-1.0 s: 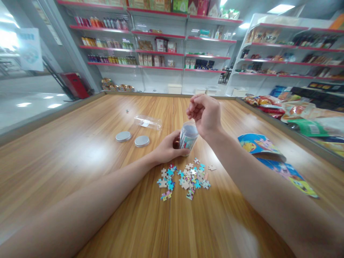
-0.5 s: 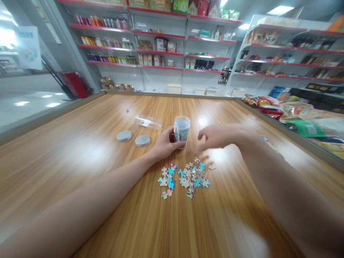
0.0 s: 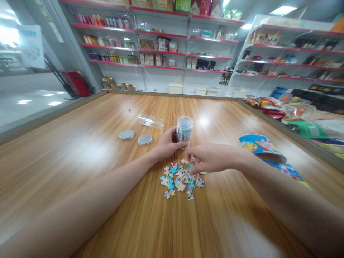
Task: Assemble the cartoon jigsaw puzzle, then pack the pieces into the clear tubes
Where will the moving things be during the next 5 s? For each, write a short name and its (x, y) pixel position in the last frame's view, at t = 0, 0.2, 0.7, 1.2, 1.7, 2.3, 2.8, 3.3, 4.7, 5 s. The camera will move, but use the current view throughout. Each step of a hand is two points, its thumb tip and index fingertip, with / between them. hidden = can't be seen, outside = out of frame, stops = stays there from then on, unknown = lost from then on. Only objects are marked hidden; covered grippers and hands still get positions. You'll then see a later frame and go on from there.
bunch of colorful jigsaw pieces: (182, 179) (182, 179) (171, 182) (174, 179) (176, 177) (187, 149) (193, 107) (194, 108) (199, 107) (187, 179)
right hand: (193, 176)/(195, 167) (196, 204)/(181, 161) (163, 217)/(162, 163) (168, 185)/(173, 175) (170, 177)/(174, 174) (176, 147)/(183, 156) (189, 91)/(194, 106) (192, 90)/(193, 107) (196, 91)/(196, 105) (196, 93)/(195, 105)

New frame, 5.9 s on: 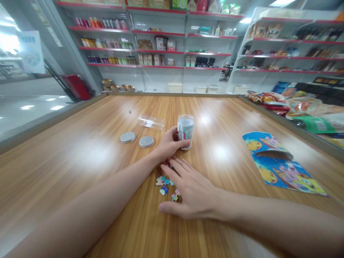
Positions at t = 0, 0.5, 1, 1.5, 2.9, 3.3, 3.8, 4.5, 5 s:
clear tube with printed paper insert: (185, 132) (182, 131) (184, 131) (185, 132) (186, 133) (187, 133) (187, 134) (191, 138) (191, 138)
bunch of colorful jigsaw pieces: (168, 186) (166, 174) (179, 182) (183, 184) (186, 186) hidden hidden (198, 105) (199, 109)
left hand: (191, 142)/(186, 133) (189, 141)/(185, 133) (190, 141)/(185, 132) (190, 142)/(185, 133) (191, 143)/(187, 135) (192, 144)/(188, 135) (192, 144)/(188, 135) (195, 151)/(193, 137) (195, 151)/(192, 138)
right hand: (160, 210)/(162, 166) (167, 188)/(162, 184) (175, 202)/(166, 176) (173, 194)/(180, 184) (178, 182)/(186, 184) (178, 182)/(185, 187) (178, 187)/(186, 192) (193, 80)/(203, 99) (197, 85)/(203, 101)

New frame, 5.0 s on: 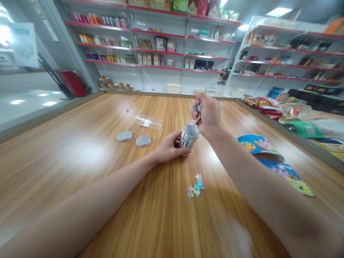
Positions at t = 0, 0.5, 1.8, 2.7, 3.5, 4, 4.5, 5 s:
bunch of colorful jigsaw pieces: (197, 110) (198, 119) (184, 187) (182, 186) (184, 185) (177, 182) (175, 187) (176, 187)
right hand: (195, 87)/(201, 103) (197, 88)/(201, 103) (190, 197)/(189, 179) (187, 191)/(191, 187) (191, 186)/(193, 184) (177, 187)/(184, 186) (179, 189)/(184, 186) (180, 189)/(187, 189)

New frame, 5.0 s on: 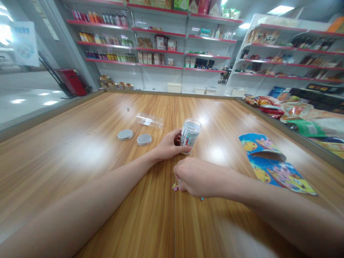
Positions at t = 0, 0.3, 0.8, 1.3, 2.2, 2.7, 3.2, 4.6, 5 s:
bunch of colorful jigsaw pieces: (177, 186) (186, 178) (176, 182) (199, 191) (193, 192) (191, 194) (192, 198) (190, 195) (186, 199)
right hand: (181, 187)/(188, 187) (189, 182)/(189, 183) (180, 188)/(182, 185) (209, 193)/(203, 186) (201, 190)/(200, 188) (198, 201)/(197, 193) (199, 196)/(199, 195) (196, 201)/(199, 193) (193, 202)/(190, 194)

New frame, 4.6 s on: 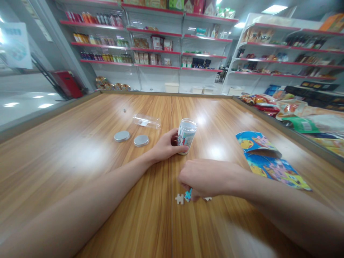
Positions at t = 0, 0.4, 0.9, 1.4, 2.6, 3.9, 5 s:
bunch of colorful jigsaw pieces: (188, 195) (183, 199) (177, 196) (172, 181) (188, 190) hidden (168, 175)
right hand: (194, 200)/(197, 192) (191, 202)/(188, 194) (179, 205)/(182, 197) (175, 192)/(174, 182) (196, 195)/(195, 192) (169, 191)/(171, 187) (167, 184)/(170, 175)

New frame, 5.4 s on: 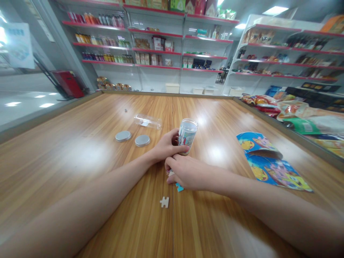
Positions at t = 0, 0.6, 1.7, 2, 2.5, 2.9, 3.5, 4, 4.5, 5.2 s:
bunch of colorful jigsaw pieces: (171, 173) hidden hidden hidden hidden hidden (179, 171) (176, 183) (166, 202) (193, 144)
turquoise jigsaw piece: (180, 188) (180, 188) (178, 180) (178, 180) (179, 179) (178, 181) (179, 171) hidden hidden hidden
right hand: (169, 180)/(170, 172) (169, 180)/(168, 176) (177, 172)/(173, 170) (177, 173)/(177, 176) (180, 170)/(177, 174) (183, 186)/(182, 182) (182, 173)/(183, 172) (176, 191)/(178, 187) (168, 208)/(161, 206) (189, 152)/(189, 153)

